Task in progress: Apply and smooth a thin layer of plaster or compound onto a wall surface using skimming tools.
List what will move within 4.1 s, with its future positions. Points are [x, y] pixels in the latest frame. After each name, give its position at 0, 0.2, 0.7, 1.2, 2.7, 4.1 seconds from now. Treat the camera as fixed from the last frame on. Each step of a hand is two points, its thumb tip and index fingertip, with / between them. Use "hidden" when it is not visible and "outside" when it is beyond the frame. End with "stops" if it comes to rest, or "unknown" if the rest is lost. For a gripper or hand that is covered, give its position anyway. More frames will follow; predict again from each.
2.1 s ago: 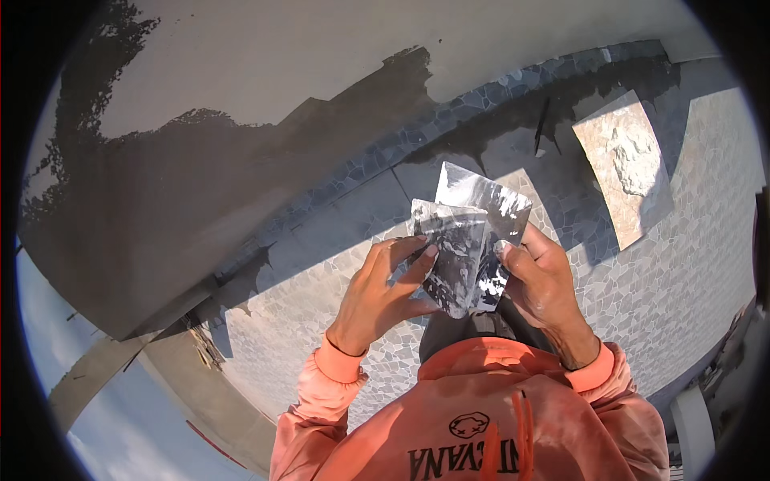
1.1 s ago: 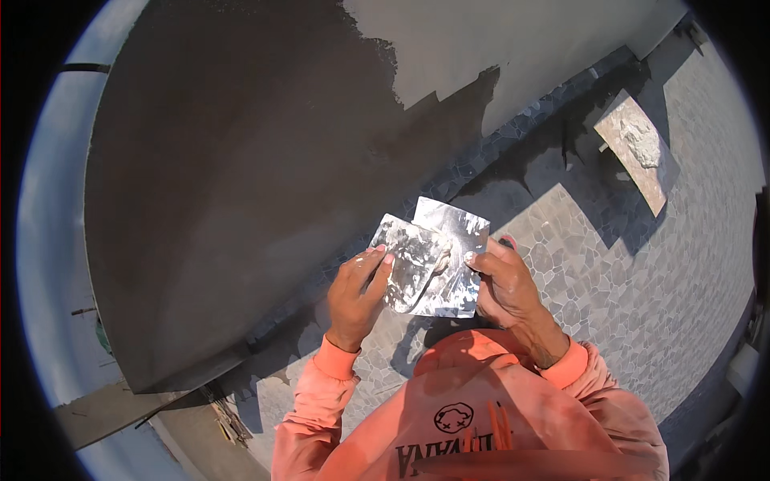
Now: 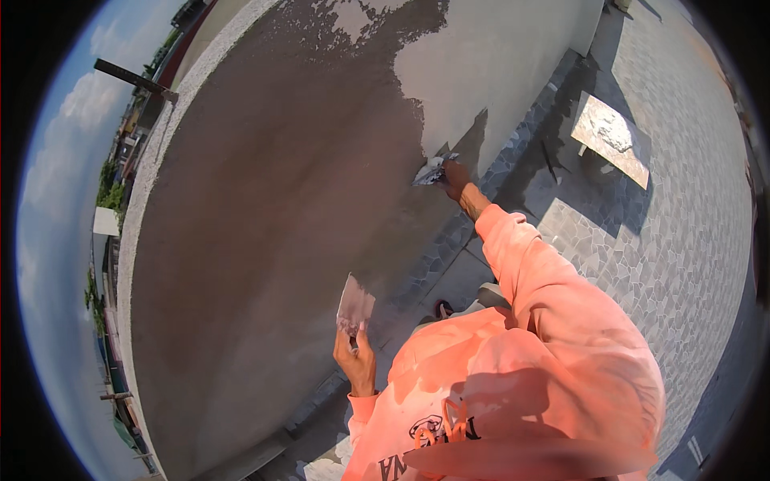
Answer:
steel skimming blade with rounded corners: [355, 307] [347, 306] [354, 290] [353, 278] [396, 120] [443, 202]
rectangular steel skimming blade with black grip: [434, 168] [438, 158] [421, 82] [387, 4] [525, 183] [489, 166]
left hand: [360, 326]/[357, 326] [347, 326]/[344, 322] [352, 312]/[350, 303] [353, 300]/[352, 290] [383, 145]/[388, 136] [440, 189]/[441, 165]
right hand: [436, 183]/[442, 172] [432, 156]/[437, 154] [424, 66]/[428, 66] outside [549, 197]/[536, 177] [511, 163]/[496, 152]

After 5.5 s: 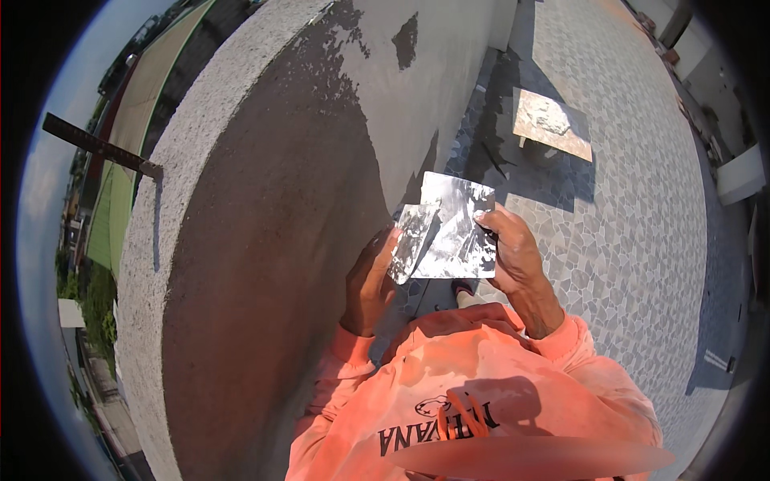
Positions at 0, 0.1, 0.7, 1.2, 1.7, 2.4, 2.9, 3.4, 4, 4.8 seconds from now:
steel skimming blade with rounded corners: [409, 242] [406, 243] [381, 266] [380, 279] [375, 279] [382, 267] [374, 282] [372, 284] [390, 273] [384, 275]
rectangular steel skimming blade with black grip: [457, 226] [457, 222] [452, 46] [402, 45] [446, 64] [378, 120] [435, 26] [400, 52] [442, 82] [431, 86]
left hand: [382, 270]/[396, 236] [380, 278]/[392, 239] [391, 298]/[387, 289] [389, 310]/[386, 300] [386, 310]/[385, 304] [394, 298]/[389, 289] [388, 312]/[383, 303] [388, 311]/[380, 302] [402, 305]/[399, 297] [395, 308]/[387, 293]
right hand: [482, 215]/[466, 204] [483, 211]/[465, 200] [462, 47]/[458, 48] [399, 74]/[405, 74] [453, 63]/[451, 69] [396, 149]/[393, 119] [441, 34]/[439, 30] [411, 85]/[410, 60] [442, 97]/[437, 97] [435, 82]/[432, 85]

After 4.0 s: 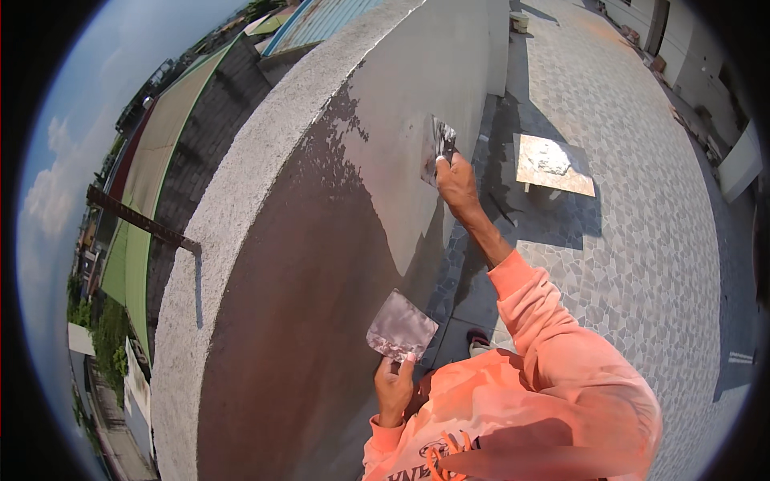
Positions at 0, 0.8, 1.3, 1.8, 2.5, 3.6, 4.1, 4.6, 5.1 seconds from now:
steel skimming blade with rounded corners: [401, 328] [395, 330] [396, 330] [396, 336] [397, 338] [384, 326] [381, 372] [391, 361] [384, 353]
rectangular steel skimming blade with black grip: [438, 149] [430, 151] [394, 183] [435, 170] [405, 200] [470, 231] [421, 237] [407, 206] [399, 208]
left hand: [412, 356]/[409, 349] [406, 359]/[398, 347] [404, 360]/[392, 340] [399, 364]/[394, 353] [373, 351]/[392, 339] [360, 334]/[380, 316] [358, 378]/[374, 368] [367, 368]/[384, 357] [361, 359]/[375, 345]
right hand: [439, 163]/[435, 164] [434, 146]/[432, 149] [405, 206]/[401, 197] [434, 165]/[432, 172] [414, 209]/[410, 212] [472, 238]/[464, 224] [425, 222]/[421, 223] [410, 212]/[409, 208] [409, 226]/[405, 226]

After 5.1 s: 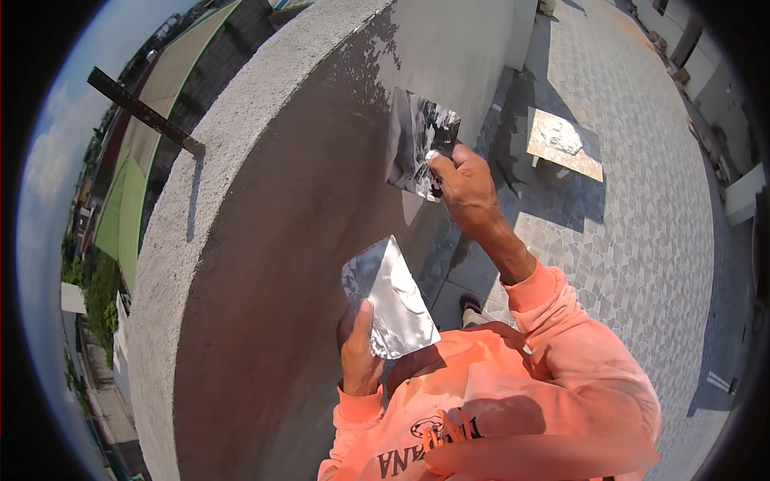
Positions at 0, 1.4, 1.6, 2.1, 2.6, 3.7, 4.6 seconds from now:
steel skimming blade with rounded corners: [389, 298] [437, 209] [495, 249] [472, 256] [410, 248] [386, 286] [387, 290]
rectangular steel skimming blade with black grip: [422, 144] [523, 254] [523, 251] [515, 229] [480, 103] [432, 54] outside
left hand: [364, 303]/[380, 289] [431, 243]/[431, 231] [470, 256]/[480, 232] [446, 279]/[466, 249] [400, 281]/[400, 265] [385, 308]/[386, 305] [388, 311]/[391, 311]
right hand: [431, 162]/[426, 164] [541, 263]/[531, 248] [527, 255]/[520, 236] [534, 231]/[527, 226] [504, 105]/[489, 100] [435, 77]/[439, 50] [403, 15]/outside

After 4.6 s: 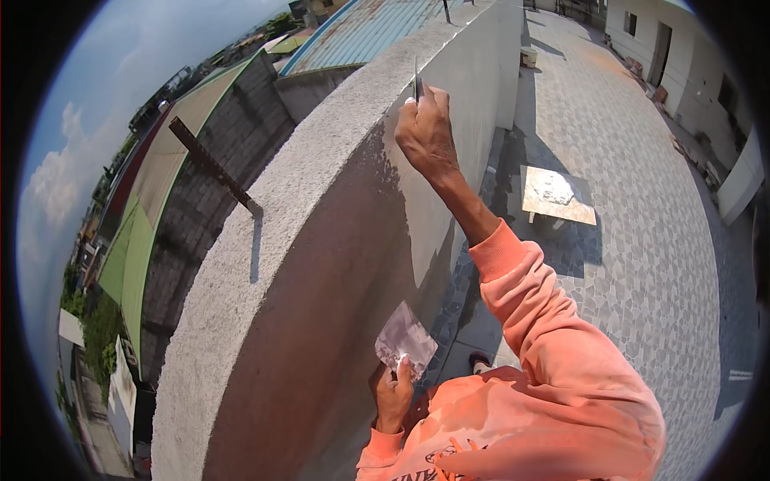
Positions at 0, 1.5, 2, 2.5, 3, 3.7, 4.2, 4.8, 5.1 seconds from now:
steel skimming blade with rounded corners: [405, 343] [412, 346] [410, 344] [410, 352] [409, 351] [411, 352] [408, 360] [402, 370] [406, 372]
rectangular steel skimming blade with black grip: [416, 87] [403, 74] [447, 54] [441, 97] [419, 124] [369, 162] [468, 127] [437, 150] [409, 184]
left hand: [407, 361]/[410, 361] [412, 362]/[414, 368] [411, 360]/[413, 363] [410, 367]/[413, 369] [409, 367]/[412, 365] [410, 369]/[413, 367] [407, 376]/[410, 378] [402, 386]/[404, 387] [405, 388]/[409, 393]
right hand: [410, 104]/[417, 85] [394, 80]/[405, 80] [450, 52]/[454, 53] [442, 115]/[440, 100] [426, 145]/[424, 117] [375, 210]/[379, 171] [471, 143]/[470, 139] [435, 168]/[435, 159] [411, 217]/[416, 199]

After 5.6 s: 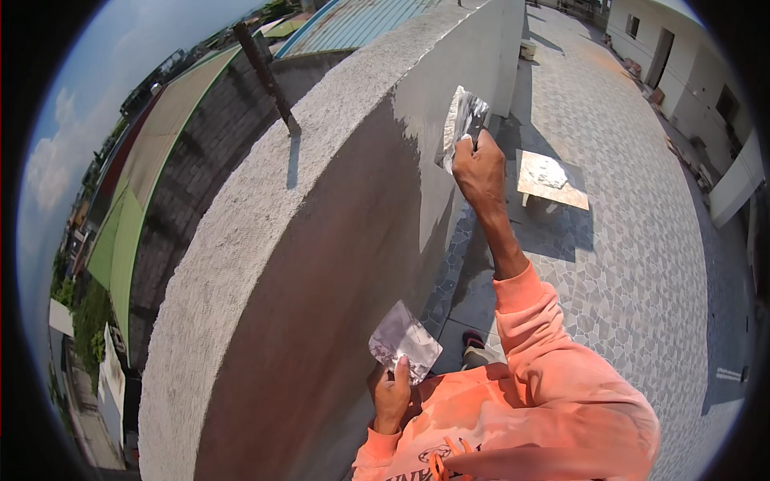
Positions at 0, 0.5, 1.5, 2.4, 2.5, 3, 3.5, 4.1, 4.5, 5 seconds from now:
steel skimming blade with rounded corners: [404, 342] [401, 344] [401, 342] [405, 341] [405, 340] [428, 323] [485, 274] [558, 260] [547, 256] [543, 240]
rectangular steel skimming blade with black grip: [462, 127] [423, 94] [476, 29] [404, 114] [406, 123] [489, 210] [517, 301] [593, 255] [600, 267] [550, 223]
left hand: [402, 360]/[405, 357] [402, 359]/[399, 354] [401, 359]/[400, 356] [403, 356]/[403, 354] [404, 358]/[405, 355] [407, 328]/[422, 317] [482, 290]/[490, 282] [548, 254]/[547, 253] [537, 250]/[541, 252] [533, 240]/[539, 241]
right hand: [467, 141]/[468, 147] [420, 108]/[430, 108] [478, 19]/[485, 24] [406, 153]/[409, 116] [414, 168]/[418, 134] [508, 247]/[505, 217] [543, 316]/[526, 314] [605, 274]/[598, 259] [610, 275]/[606, 264] [556, 231]/[549, 232]

